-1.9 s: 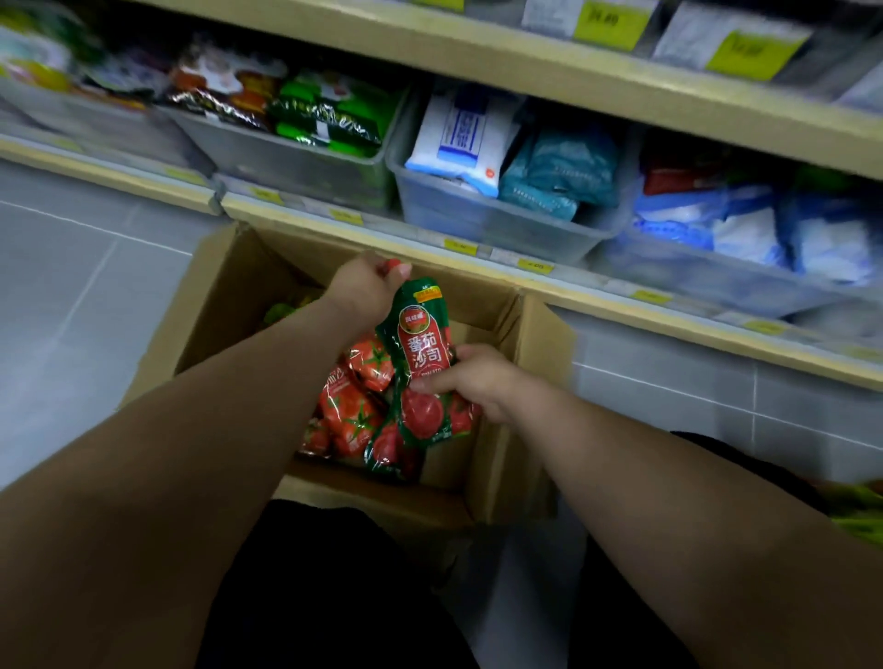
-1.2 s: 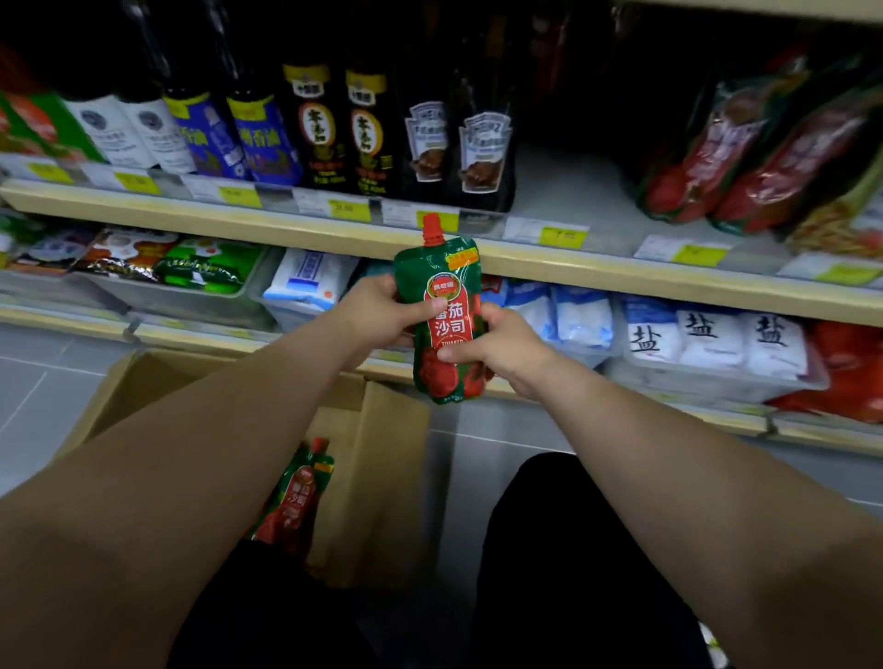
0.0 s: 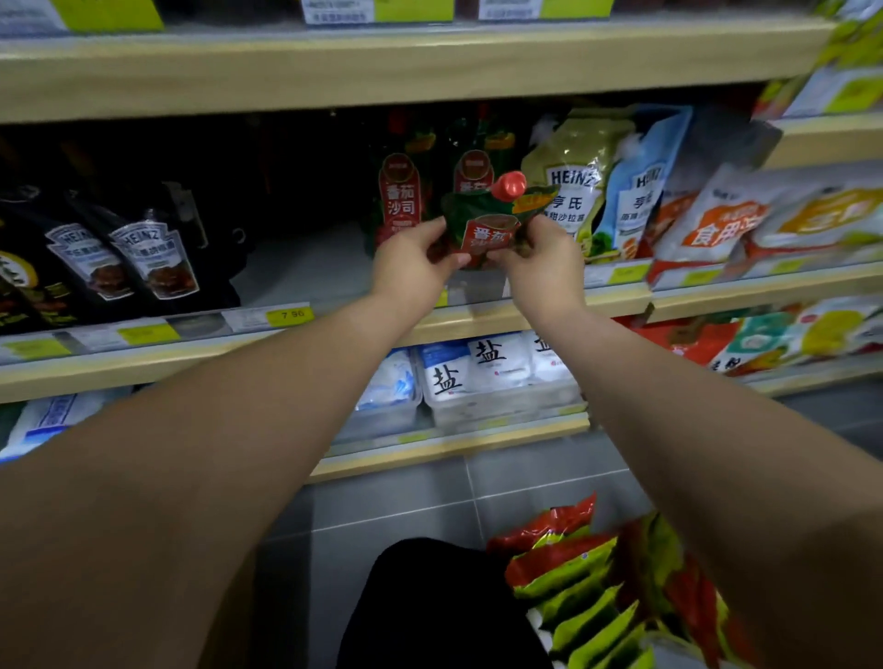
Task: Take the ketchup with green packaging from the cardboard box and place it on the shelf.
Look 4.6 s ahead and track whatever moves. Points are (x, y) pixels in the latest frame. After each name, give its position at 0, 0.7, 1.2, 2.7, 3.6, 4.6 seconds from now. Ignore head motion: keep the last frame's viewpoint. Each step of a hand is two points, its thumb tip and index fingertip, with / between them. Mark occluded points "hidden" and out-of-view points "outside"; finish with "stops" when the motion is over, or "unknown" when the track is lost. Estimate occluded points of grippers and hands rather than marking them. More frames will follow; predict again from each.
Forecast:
green ketchup pouch with red cap: (490, 228) (490, 206) (503, 211) stops
green ketchup pouch with red cap: hidden hidden hidden outside (43, 620) (295, 334)
left hand: (466, 254)/(455, 229) (467, 250)/(445, 241) (351, 340)/(355, 327) outside outside/(37, 632) (291, 404)/(276, 361)
right hand: (495, 252)/(505, 242) (498, 250)/(515, 236) (380, 377)/(389, 362) (94, 657)/(121, 666) (2, 602)/(54, 581) (232, 364)/(299, 318)

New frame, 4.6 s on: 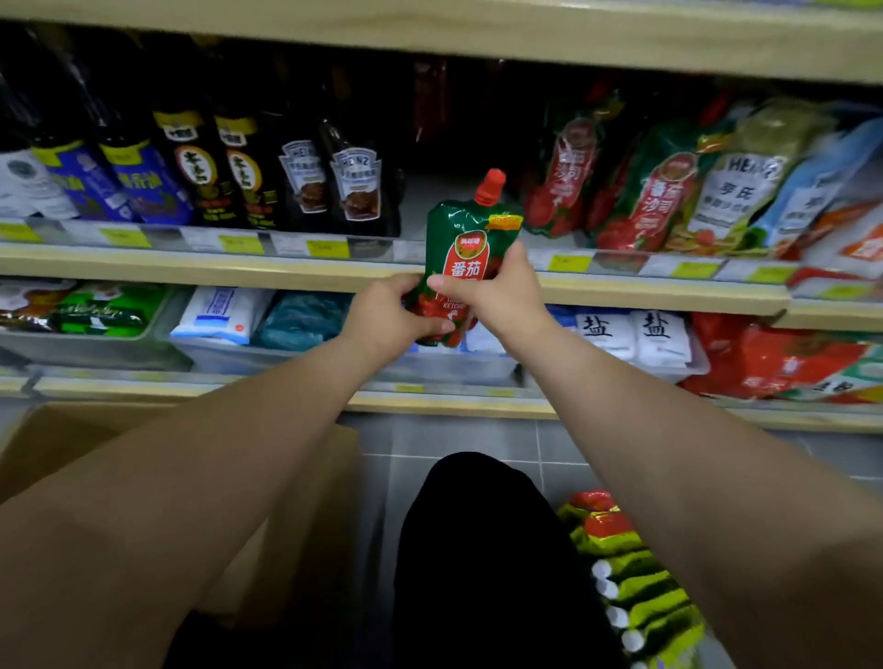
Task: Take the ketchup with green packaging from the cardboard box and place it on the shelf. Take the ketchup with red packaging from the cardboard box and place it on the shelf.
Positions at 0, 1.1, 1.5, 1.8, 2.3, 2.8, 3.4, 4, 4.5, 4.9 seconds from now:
green ketchup pouch with red cap: (462, 269) (571, 186) (568, 177) (574, 185) stops
red ketchup pouch with green top: (126, 555) (126, 555) (126, 555) (126, 555) (126, 555) (126, 555) (133, 546) (152, 539) (170, 444) (234, 363)
left hand: (455, 328)/(441, 290) (563, 235)/(538, 202) (561, 229)/(539, 198) (539, 229)/(530, 194) (299, 375)/(303, 359) (121, 484)/(124, 465) (103, 524)/(96, 498) (146, 500)/(116, 496) (160, 404)/(163, 414) (245, 354)/(240, 353)
right hand: (425, 282)/(475, 254) (579, 193)/(620, 177) (584, 237)/(604, 199) (587, 257)/(592, 228) (365, 375)/(356, 360) (186, 469)/(182, 457) (148, 567)/(167, 539) (151, 580)/(187, 530) (183, 494)/(206, 450) (259, 419)/(267, 377)

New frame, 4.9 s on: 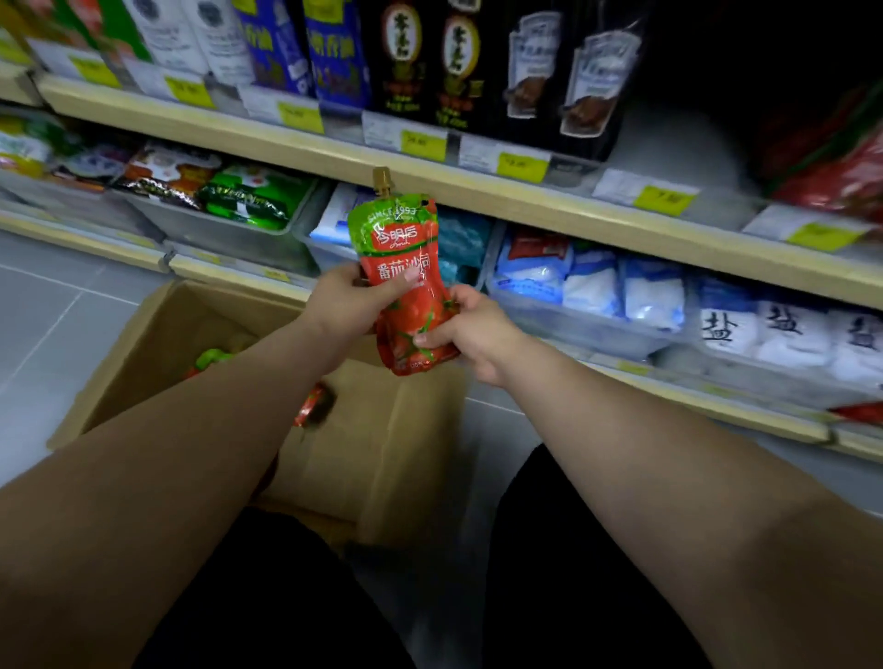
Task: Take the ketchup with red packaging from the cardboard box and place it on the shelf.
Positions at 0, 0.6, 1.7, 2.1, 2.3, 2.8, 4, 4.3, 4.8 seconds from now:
red ketchup pouch with green top: (406, 283) (723, 163) (758, 82) (761, 85) (746, 72) (699, 47) (682, 46) stops
red ketchup pouch with green top: (207, 364) (207, 364) (207, 364) (207, 364) (207, 364) (207, 364) (207, 364) (206, 374) (203, 392)
left hand: (419, 275)/(402, 272) (698, 193)/(672, 148) (707, 132)/(670, 98) (680, 174)/(673, 119) (687, 161)/(668, 111) (645, 154)/(651, 81) (333, 350)/(332, 326) (229, 382)/(227, 366) (177, 398)/(175, 392)
right hand: (412, 348)/(421, 303) (633, 243)/(668, 189) (716, 160)/(737, 136) (728, 182)/(721, 160) (713, 171)/(709, 140) (670, 168)/(658, 115) (378, 338)/(369, 331) (285, 381)/(281, 376) (202, 414)/(201, 417)

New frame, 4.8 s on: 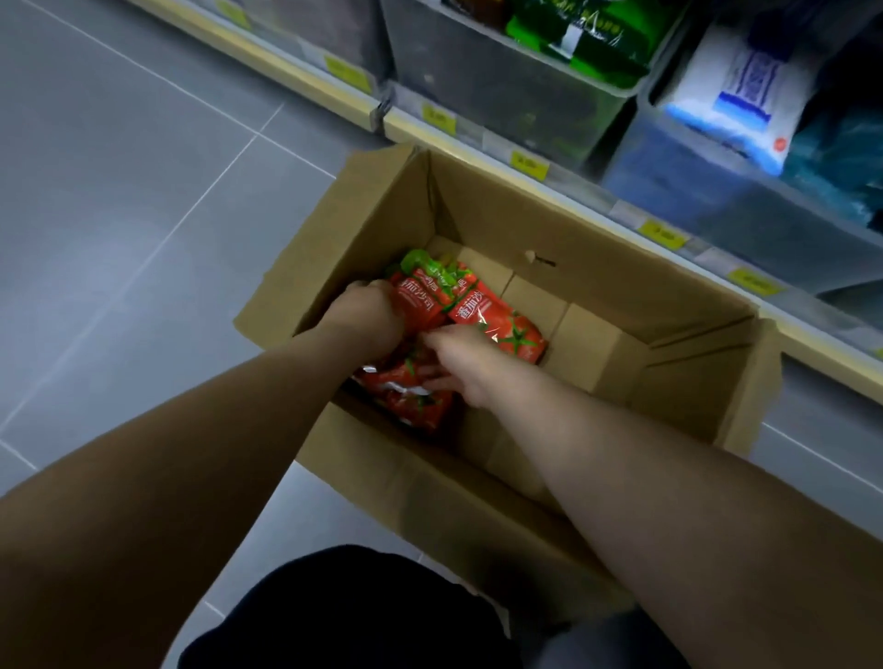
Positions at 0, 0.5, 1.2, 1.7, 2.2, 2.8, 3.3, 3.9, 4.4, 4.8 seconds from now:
red ketchup pouch with green top: (411, 303) (411, 336) (613, 292) outside hidden hidden hidden hidden outside outside
left hand: (399, 309)/(388, 297) (404, 327)/(378, 334) (585, 323)/(558, 280) outside unknown
right hand: (422, 337)/(416, 340) (410, 372)/(419, 349) (581, 366)/(596, 316) outside outside unknown

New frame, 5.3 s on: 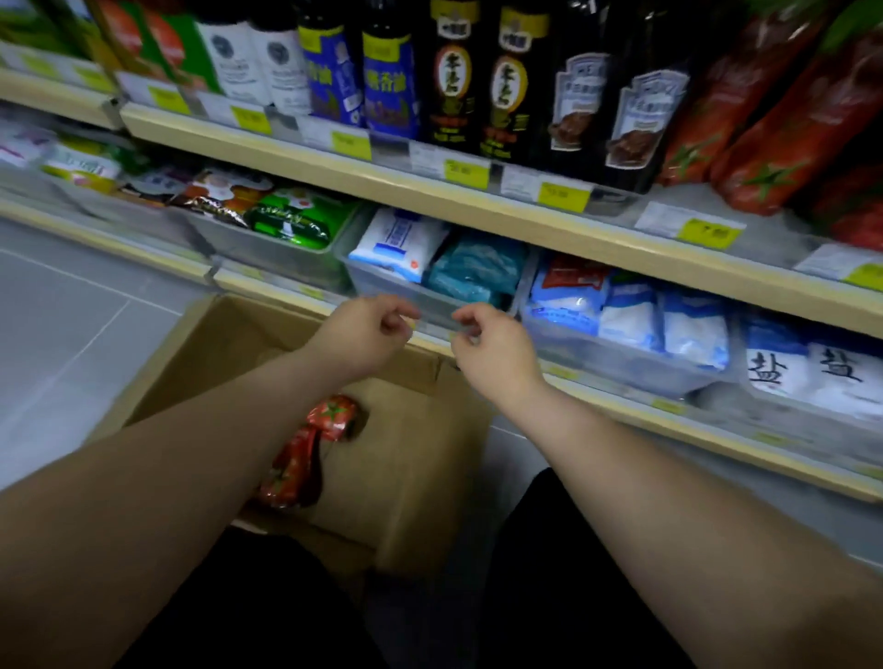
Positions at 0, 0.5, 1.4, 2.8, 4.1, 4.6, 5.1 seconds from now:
red ketchup pouch with green top: hidden (228, 447) (237, 430) (632, 211) (808, 104) (793, 92) (765, 79)
left hand: (407, 326)/(419, 316) (263, 397)/(266, 381) (249, 435)/(246, 436) (583, 264)/(552, 209) (713, 187)/(713, 129) (712, 185)/(709, 130) (689, 178)/(686, 120)
right hand: (457, 331)/(452, 315) (314, 387)/(317, 379) (253, 454)/(278, 446) (591, 283)/(623, 255) (752, 176)/(783, 165) (747, 196)/(734, 166) (720, 192)/(718, 150)

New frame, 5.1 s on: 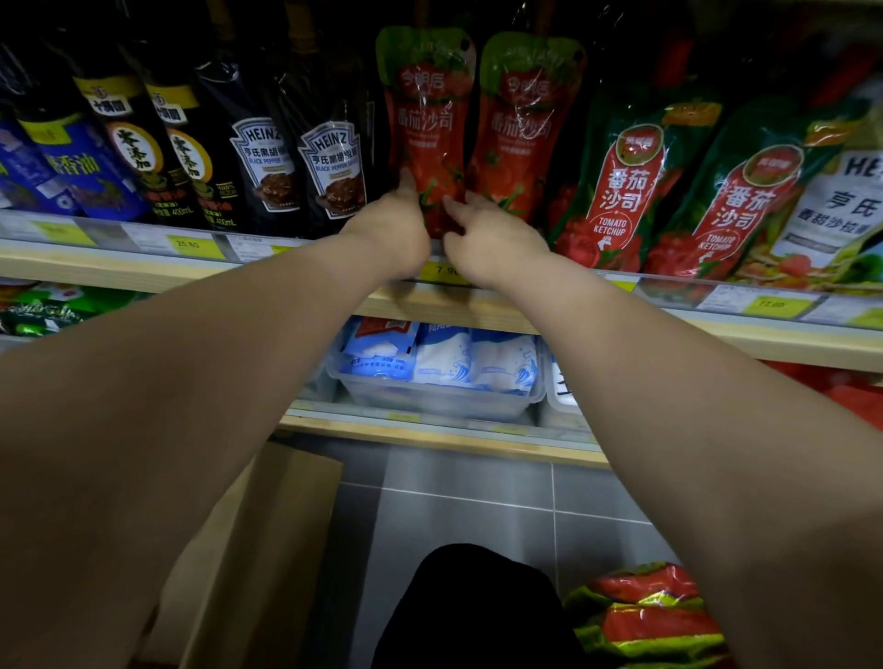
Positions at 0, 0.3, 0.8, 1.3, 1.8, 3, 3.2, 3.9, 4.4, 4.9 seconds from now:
red ketchup pouch with green top: (205, 496) (205, 496) (205, 496) (205, 496) (192, 497) (162, 499) (155, 479) (276, 324) (420, 197) (499, 174)
left hand: (415, 222)/(404, 166) (423, 224)/(409, 179) (267, 350)/(273, 319) (41, 518)/(54, 494) (89, 550)/(96, 554) (82, 531)/(83, 519) (69, 522)/(65, 499) (234, 392)/(207, 353) (407, 248)/(385, 209) (493, 203)/(473, 174)
right hand: (446, 231)/(445, 190) (447, 227)/(451, 198) (320, 341)/(319, 320) (109, 504)/(117, 481) (135, 512)/(164, 497) (97, 554)/(136, 520) (85, 551)/(128, 507) (269, 423)/(293, 354) (427, 276)/(458, 217) (522, 225)/(535, 204)

